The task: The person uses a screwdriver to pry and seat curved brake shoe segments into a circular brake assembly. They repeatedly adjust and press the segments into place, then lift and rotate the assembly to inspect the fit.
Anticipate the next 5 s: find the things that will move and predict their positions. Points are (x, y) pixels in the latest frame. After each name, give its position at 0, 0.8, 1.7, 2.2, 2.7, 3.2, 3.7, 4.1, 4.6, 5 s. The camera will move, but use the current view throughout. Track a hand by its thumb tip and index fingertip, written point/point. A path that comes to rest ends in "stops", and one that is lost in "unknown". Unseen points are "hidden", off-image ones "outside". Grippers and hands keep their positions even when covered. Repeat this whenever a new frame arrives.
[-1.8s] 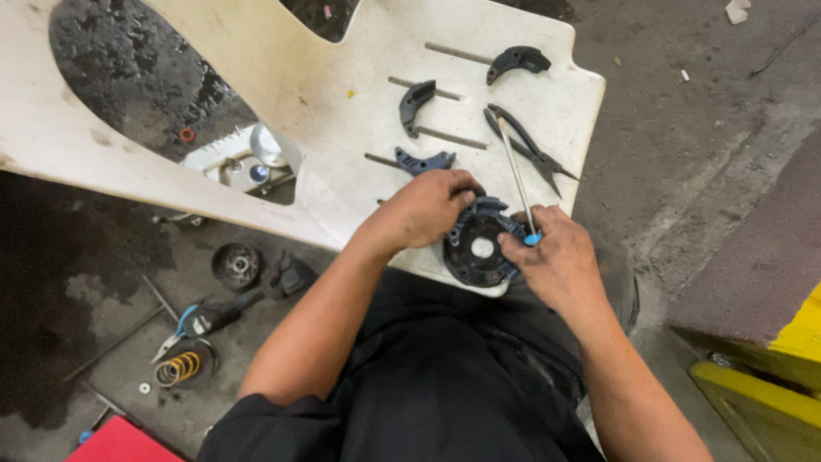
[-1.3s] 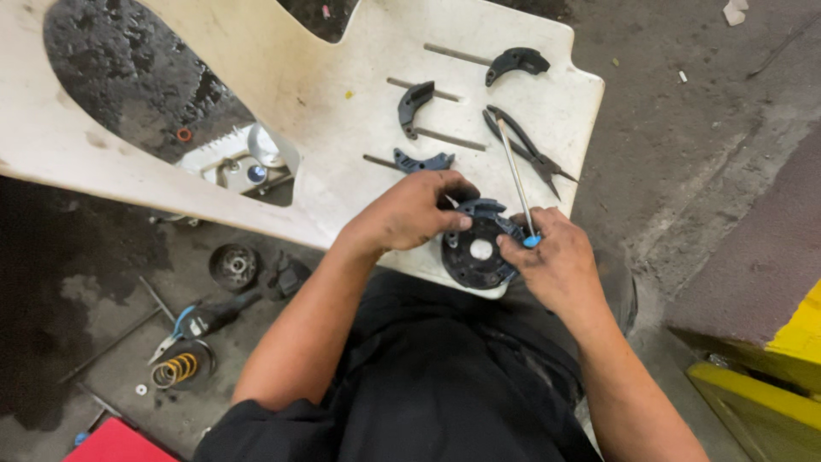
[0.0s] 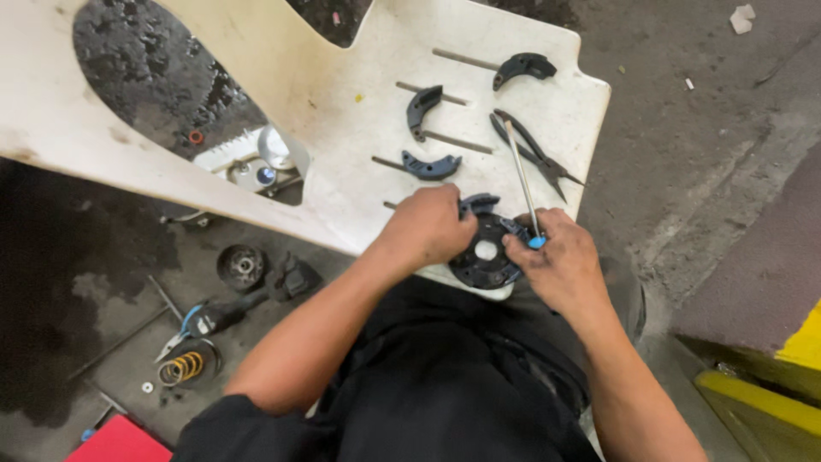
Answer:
round black brake assembly: (486, 250) (486, 251) (486, 246) (485, 243) (484, 238) (484, 239) (492, 241) (497, 246) (511, 250) (511, 241)
blue and black screwdriver: (534, 231) (532, 230) (534, 227) (536, 225) (563, 218) (549, 218) (569, 242) (576, 257) (557, 224) (561, 232)
curved blue-grey brake shoe: (476, 204) (456, 202) (486, 208) (486, 206) (483, 206) (485, 204) (495, 207) (505, 212) (531, 219) hidden
curved black brake shoe: hidden hidden hidden hidden hidden (452, 197) (445, 225) hidden hidden hidden
left hand: (472, 214)/(450, 210) (463, 228)/(438, 205) (476, 228)/(467, 207) (476, 210)/(473, 190) (450, 218)/(458, 197) (465, 213)/(469, 192) (457, 238)/(455, 219) (470, 222)/(462, 204) (500, 216)/(507, 198) (458, 196)/(454, 168)
right hand: (506, 241)/(523, 220) (508, 241)/(523, 225) (506, 236)/(521, 218) (507, 229)/(521, 219) (530, 222)/(535, 215) (515, 228)/(524, 218) (531, 250)/(549, 220) (540, 261)/(553, 239) (528, 229)/(545, 208) (536, 231)/(556, 225)

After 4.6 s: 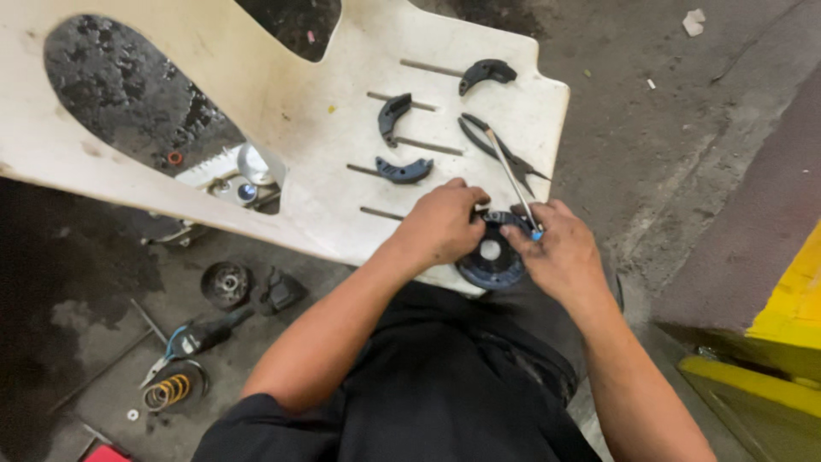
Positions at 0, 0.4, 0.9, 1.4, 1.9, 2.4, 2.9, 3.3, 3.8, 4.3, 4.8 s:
round black brake assembly: (490, 250) (491, 241) (493, 235) stops
blue and black screwdriver: (531, 223) (536, 230) (522, 246) (504, 257) (510, 257) (512, 257) stops
curved blue-grey brake shoe: (403, 172) (403, 172) (403, 172) (403, 172) (403, 172) (420, 171) (454, 223) (447, 189) (450, 189) (433, 179) (461, 192)
left hand: (478, 218)/(484, 202) (437, 202)/(432, 175) (448, 257)/(454, 233) (451, 236)/(447, 217) (377, 150)/(383, 141) (418, 193)/(416, 168) (434, 231)/(456, 212) (431, 217)/(469, 207) (425, 221)/(467, 207) (430, 180)/(436, 169) (461, 179)/(473, 174)
right hand: (505, 229)/(520, 209) (512, 230)/(531, 224) (487, 261)/(510, 227) (481, 271)/(496, 250) stops

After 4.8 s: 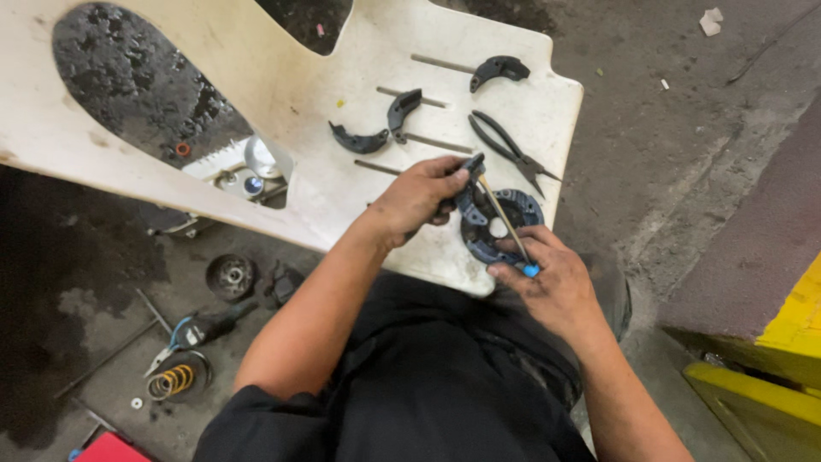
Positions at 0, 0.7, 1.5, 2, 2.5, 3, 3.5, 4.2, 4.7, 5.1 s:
curved blue-grey brake shoe: (467, 187) (473, 204) (457, 199) (461, 200) (463, 200) (455, 201) (453, 200) (453, 206) stops
left hand: (467, 174)/(479, 170) (475, 188)/(475, 186) (476, 218)/(453, 190) (478, 220)/(456, 188) (478, 215)/(460, 187) (473, 215)/(447, 185) (473, 216)/(446, 187) (471, 223)/(440, 196) (474, 244)/(437, 190) (475, 244)/(438, 188)

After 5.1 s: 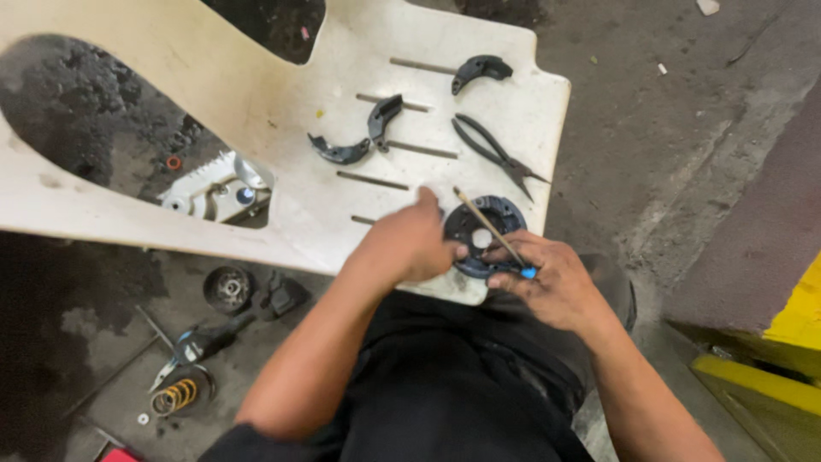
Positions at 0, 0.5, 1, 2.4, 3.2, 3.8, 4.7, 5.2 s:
round black brake assembly: (485, 237) (483, 239) (485, 241) (463, 230) (454, 216) (458, 203) (486, 151) (472, 138)
blue and black screwdriver: (518, 261) (518, 263) (515, 268) (550, 203) (426, 205) stops
curved blue-grey brake shoe: (439, 219) (444, 222) (456, 222) (446, 200) hidden hidden hidden hidden
left hand: (462, 252)/(422, 194) (447, 259)/(434, 205) (452, 247)/(461, 209) (448, 200)/(441, 190) (419, 207)/(418, 192) (396, 176)/(427, 164) (404, 147)/(505, 95) (384, 131)/(486, 75)
right hand: (489, 284)/(490, 256) (488, 286)/(490, 258) (486, 291)/(487, 260) (537, 206)/(548, 177) (484, 216)/(500, 183) (493, 200)/(500, 170) (461, 215)/(547, 100) (451, 207)/(534, 91)

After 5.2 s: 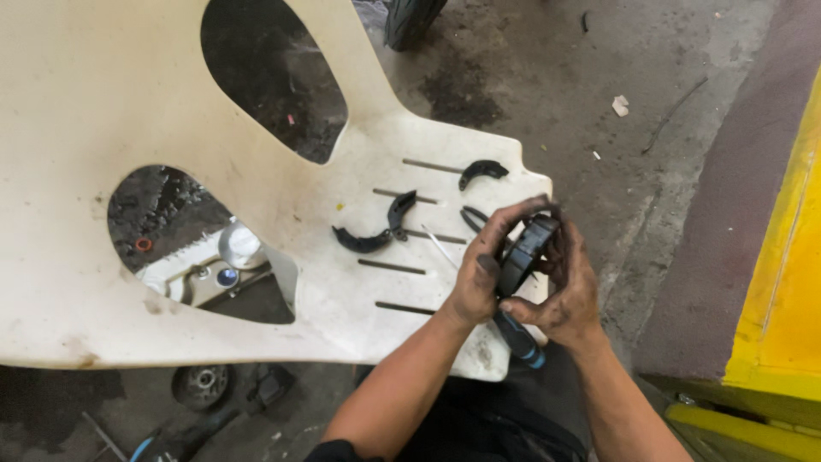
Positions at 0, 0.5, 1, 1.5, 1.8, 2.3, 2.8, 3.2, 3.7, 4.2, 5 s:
round black brake assembly: (526, 254) (491, 229) (498, 236) (491, 233) (487, 235) (485, 239) (486, 239) (482, 242) (484, 243) (485, 241) (480, 235)
left hand: (477, 261)/(536, 205) (400, 202)/(491, 169) (437, 194)/(504, 185) (436, 204)/(481, 182) (437, 205)/(481, 182) (449, 219)/(482, 181) (446, 219)/(479, 186) (445, 205)/(484, 186) (444, 211)/(488, 186) (437, 214)/(484, 182) (431, 208)/(474, 182)
right hand: (503, 309)/(560, 210) (500, 295)/(582, 203) (499, 287)/(562, 215) (488, 309)/(505, 252) (500, 308)/(507, 265) (503, 262)/(512, 215) (511, 267)/(519, 219) (530, 272)/(533, 224) (544, 260)/(543, 232) (546, 246)/(556, 225) (522, 265)/(526, 248)

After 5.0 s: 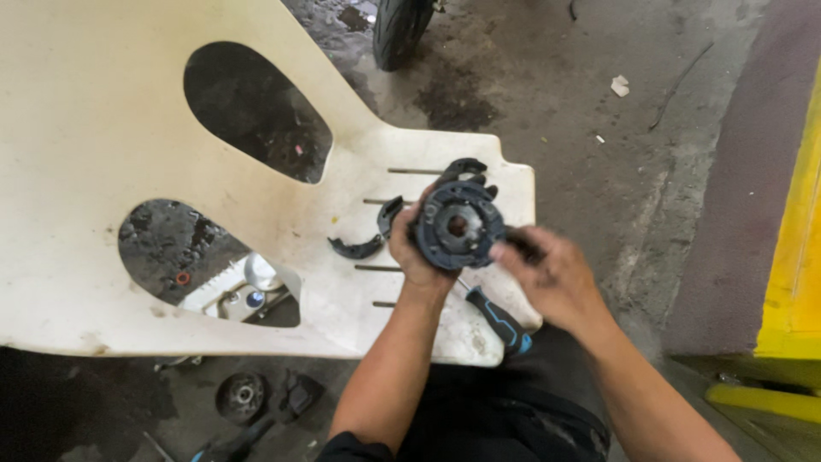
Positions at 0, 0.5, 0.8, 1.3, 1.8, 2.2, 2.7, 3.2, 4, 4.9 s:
round black brake assembly: (459, 226) (466, 231) (477, 234) (482, 237) (488, 290) (473, 287) (435, 295) (419, 319) outside outside
left hand: (408, 206)/(447, 177) (415, 210)/(457, 184) (431, 219)/(473, 193) (435, 224)/(472, 203) (424, 267)/(481, 250) (416, 266)/(470, 253) (382, 289)/(417, 252) (357, 332)/(378, 279) outside outside
right hand: (502, 249)/(507, 232) (576, 208)/(547, 214) (613, 207)/(587, 160) (587, 158)/(537, 153) (594, 224)/(533, 217) (554, 226)/(503, 232) (463, 269)/(466, 243) (446, 324)/(443, 294) outside/(372, 444) outside

